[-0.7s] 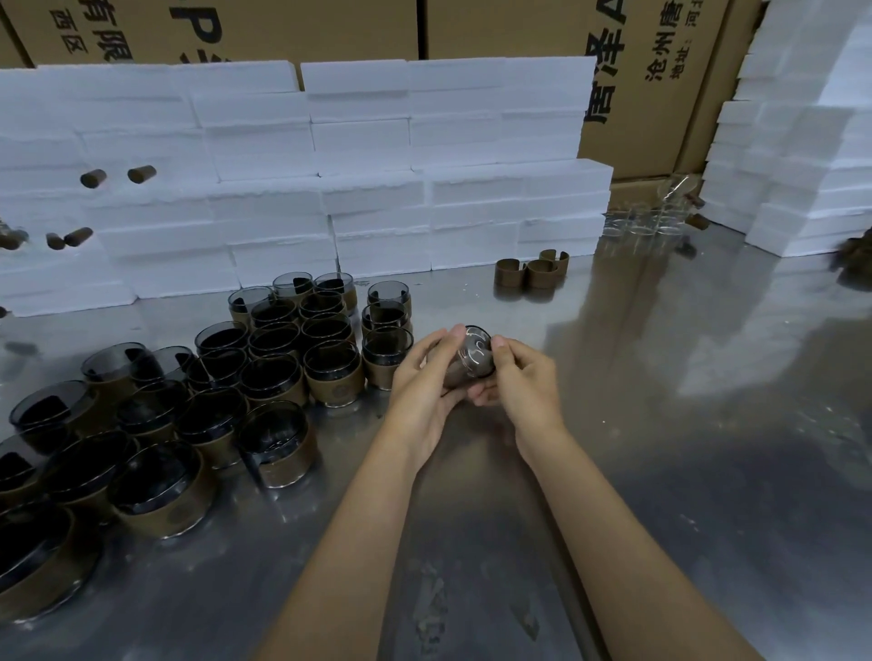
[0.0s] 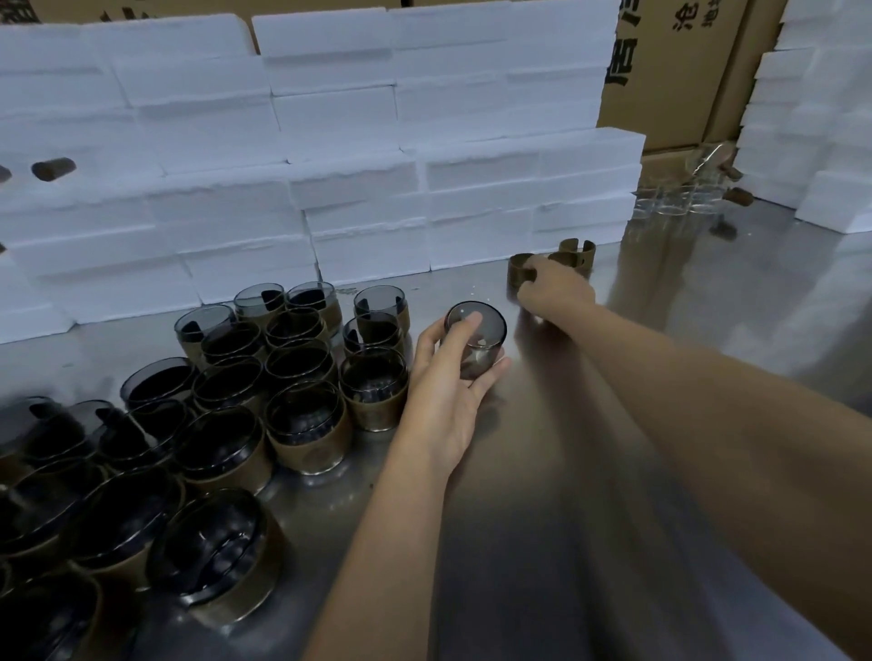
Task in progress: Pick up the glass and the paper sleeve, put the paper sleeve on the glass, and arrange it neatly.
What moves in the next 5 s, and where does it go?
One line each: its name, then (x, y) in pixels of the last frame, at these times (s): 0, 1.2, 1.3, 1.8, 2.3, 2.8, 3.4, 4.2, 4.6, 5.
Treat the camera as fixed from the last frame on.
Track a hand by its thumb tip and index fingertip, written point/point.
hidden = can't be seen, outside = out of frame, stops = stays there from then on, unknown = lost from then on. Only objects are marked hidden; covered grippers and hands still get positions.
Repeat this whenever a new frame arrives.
smoky gray glass cup: (474, 338) (459, 427) (459, 425) (477, 424) (483, 415) (482, 459) (491, 501) (547, 470) (441, 417) (418, 426)
brown paper sleeve: (522, 273) (493, 427) (491, 419) (480, 429) (481, 431) (485, 491) (494, 518) (561, 508) (446, 445) (420, 446)
left hand: (479, 320)/(469, 319) (480, 400)/(446, 378) (481, 398)/(454, 379) (470, 395)/(475, 385) (462, 382)/(484, 379) (455, 406)/(470, 407) (469, 393)/(462, 435) (613, 457)/(541, 407) (470, 427)/(416, 372) (442, 418)/(365, 376)
right hand: (532, 287)/(524, 270) (522, 382)/(528, 395) (499, 350)/(507, 370) (505, 334)/(443, 399) (522, 345)/(481, 388) (485, 389)/(487, 410) (458, 394)/(503, 431) (573, 341)/(578, 415) (463, 412)/(458, 364) (455, 425)/(432, 379)

